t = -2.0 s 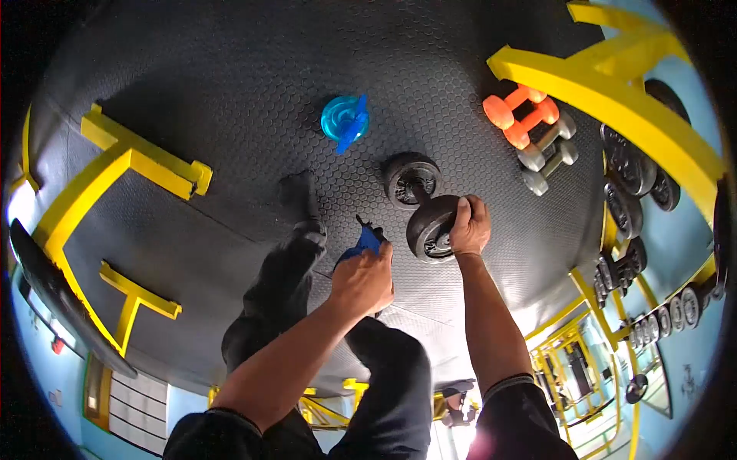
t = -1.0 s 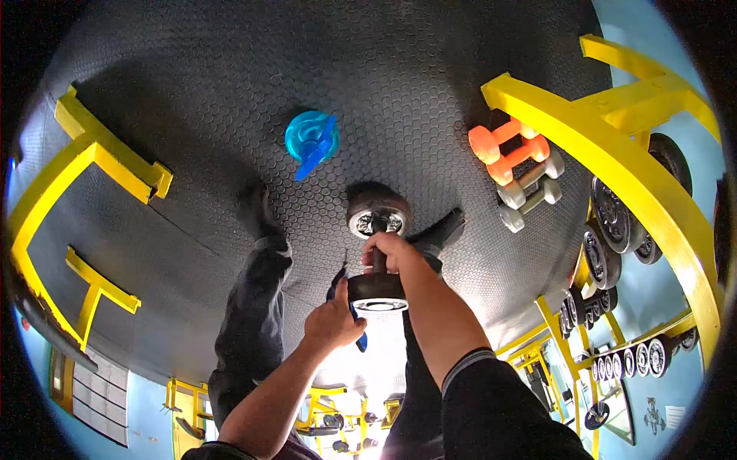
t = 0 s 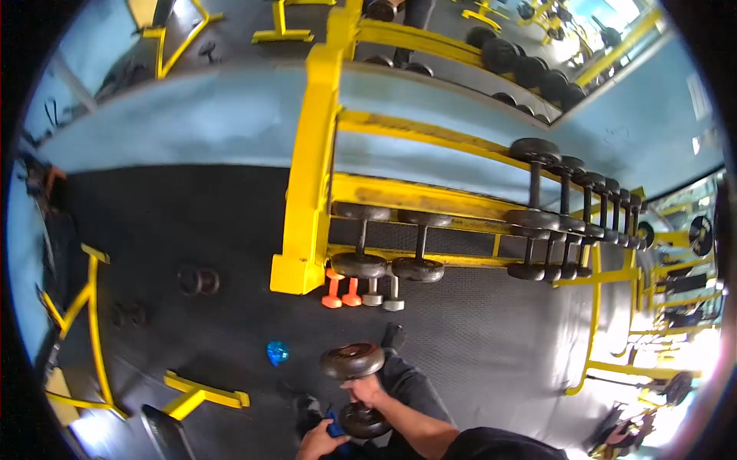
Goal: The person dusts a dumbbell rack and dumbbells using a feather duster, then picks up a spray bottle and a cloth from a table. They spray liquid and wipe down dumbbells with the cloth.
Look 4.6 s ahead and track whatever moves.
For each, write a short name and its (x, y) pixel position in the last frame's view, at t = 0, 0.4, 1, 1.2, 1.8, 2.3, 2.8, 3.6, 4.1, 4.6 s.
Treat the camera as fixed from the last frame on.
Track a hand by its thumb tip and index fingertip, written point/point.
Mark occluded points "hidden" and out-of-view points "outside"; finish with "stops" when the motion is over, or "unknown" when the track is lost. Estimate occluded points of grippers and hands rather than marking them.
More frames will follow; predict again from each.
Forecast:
large black dumbbell: (359, 389) (468, 325) (503, 187) (494, 177) (486, 179) (492, 172) (492, 172) (492, 172) (492, 172) hidden
blue and grey cloth: (335, 429) (363, 389) (519, 270) (517, 246) (499, 253) (427, 344) (397, 422) outside (179, 425) (209, 336)
left hand: (352, 439)/(330, 423) (382, 396)/(360, 373) (533, 257)/(503, 254) (531, 229)/(503, 231) (516, 245)/(477, 244) (446, 340)/(421, 319) (403, 421)/(398, 403) outside/(215, 456) (164, 427)/(166, 419) (201, 328)/(200, 327)
right hand: (343, 385)/(344, 380) (449, 309)/(456, 313) (486, 169)/(492, 173) (479, 161)/(485, 165) (475, 161)/(478, 166) (516, 254)/(523, 237) (415, 422)/(423, 397) outside/(238, 446) (185, 418)/(195, 404) (252, 351)/(267, 341)

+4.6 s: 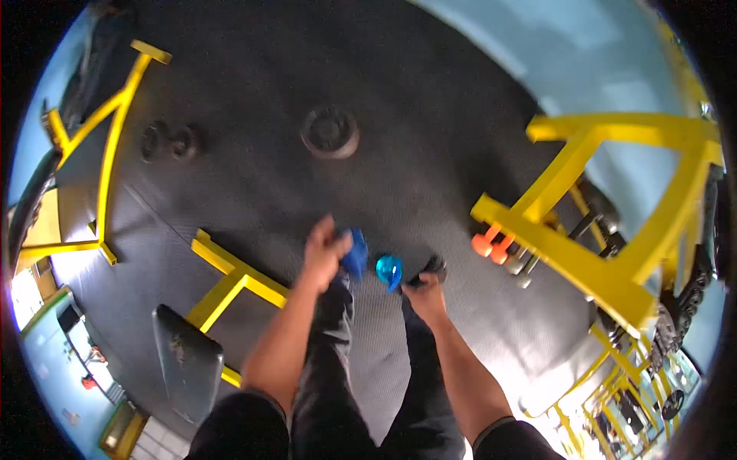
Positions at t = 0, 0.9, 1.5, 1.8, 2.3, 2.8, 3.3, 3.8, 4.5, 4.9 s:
brownish 8 kg dumbbell: (329, 132) (342, 181) (443, 353) (469, 330) (450, 303) stops
blue spray bottle: (389, 270) (407, 302) (454, 376) (446, 378) (453, 375) (446, 387) (445, 386) (443, 353) (465, 346) (464, 343)
blue and grey cloth: (352, 253) (357, 211) (429, 364) (471, 327) (433, 323) (423, 365) (425, 373) (413, 363) (441, 350) (451, 355)
left hand: (349, 237)/(331, 225) (342, 189)/(345, 187) (444, 363)/(440, 351) (466, 350)/(468, 333) (453, 317)/(443, 307) (425, 397)/(448, 366) (429, 402)/(443, 381) (425, 380)/(416, 352) (431, 368)/(427, 352) (448, 363)/(443, 359)
right hand: (402, 289)/(421, 278) (405, 325)/(411, 319) (448, 391)/(450, 389) (443, 391)/(447, 388) (452, 391)/(458, 383) (457, 396)/(458, 390) (448, 391)/(469, 367) (453, 346)/(460, 336) (467, 346)/(485, 343) (458, 351)/(473, 355)

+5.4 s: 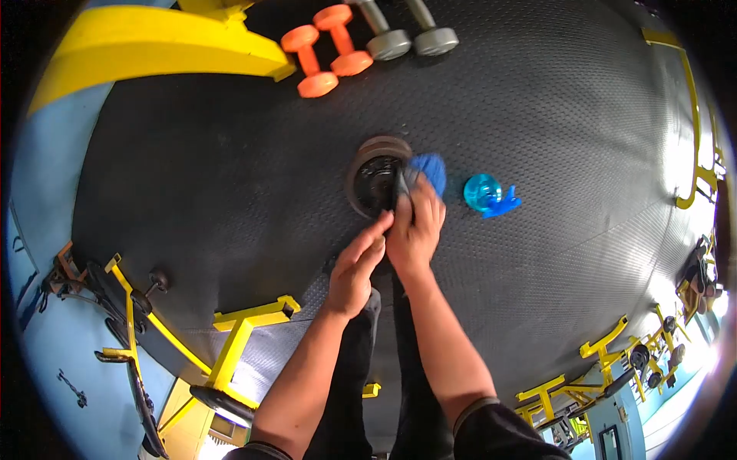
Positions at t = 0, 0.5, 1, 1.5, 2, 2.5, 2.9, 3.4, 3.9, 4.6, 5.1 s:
brownish 8 kg dumbbell: (381, 178) (381, 178) (381, 178) (381, 178) (381, 178) (381, 178) (391, 167) (378, 187) (363, 204) (364, 200) (380, 201)
blue and grey cloth: (421, 178) (392, 148) (392, 153) (360, 161) (373, 189) (382, 182) (454, 228) (403, 193) (346, 218) (390, 204) (353, 189)
left hand: (376, 239)/(385, 217) (300, 259)/(305, 242) (316, 316)/(319, 294) (325, 324)/(312, 289) (341, 370)/(324, 348) (362, 356)/(345, 330) (410, 207)/(372, 171) (389, 204)/(375, 193) (351, 246)/(308, 234) (352, 233)/(317, 216) (377, 241)/(343, 216)
right hand: (399, 202)/(407, 187) (362, 177)/(367, 151) (382, 187)/(389, 181) (354, 193)/(363, 186) (358, 201)/(363, 178) (378, 202)/(371, 187) (474, 223)/(468, 214) (399, 194)/(387, 194) (347, 225)/(350, 224) (384, 202)/(380, 209) (357, 205)/(365, 198)

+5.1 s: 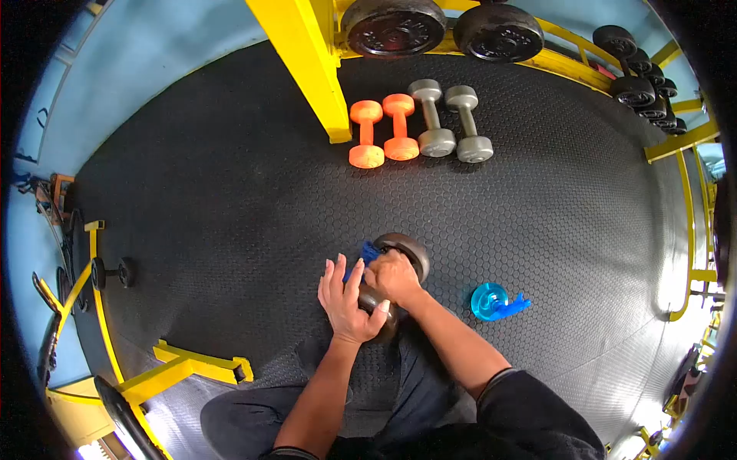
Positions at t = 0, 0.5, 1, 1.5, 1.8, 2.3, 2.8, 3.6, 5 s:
brownish 8 kg dumbbell: (386, 285) (387, 284) (387, 284) (392, 289) (391, 282) (393, 275) (386, 279) (349, 289) (357, 293)
blue and grey cloth: (367, 256) (406, 277) (400, 280) (376, 249) (404, 242) (412, 287) (430, 276) (377, 231) (372, 270)
left hand: (384, 300)/(357, 262) (382, 294)/(357, 256) (384, 297)/(361, 261) (385, 295)/(363, 273) (376, 290)/(355, 272) (384, 285)/(363, 268) (365, 294)/(346, 276) (293, 275)/(291, 263) (330, 301)/(356, 295)
right hand: (367, 272)/(375, 271) (397, 298)/(405, 305) (383, 287)/(380, 294) (378, 264)/(376, 257) (394, 266)/(392, 251) (356, 282)/(364, 269) (424, 284)/(432, 272) (377, 236)/(374, 252) (353, 252)/(353, 277)

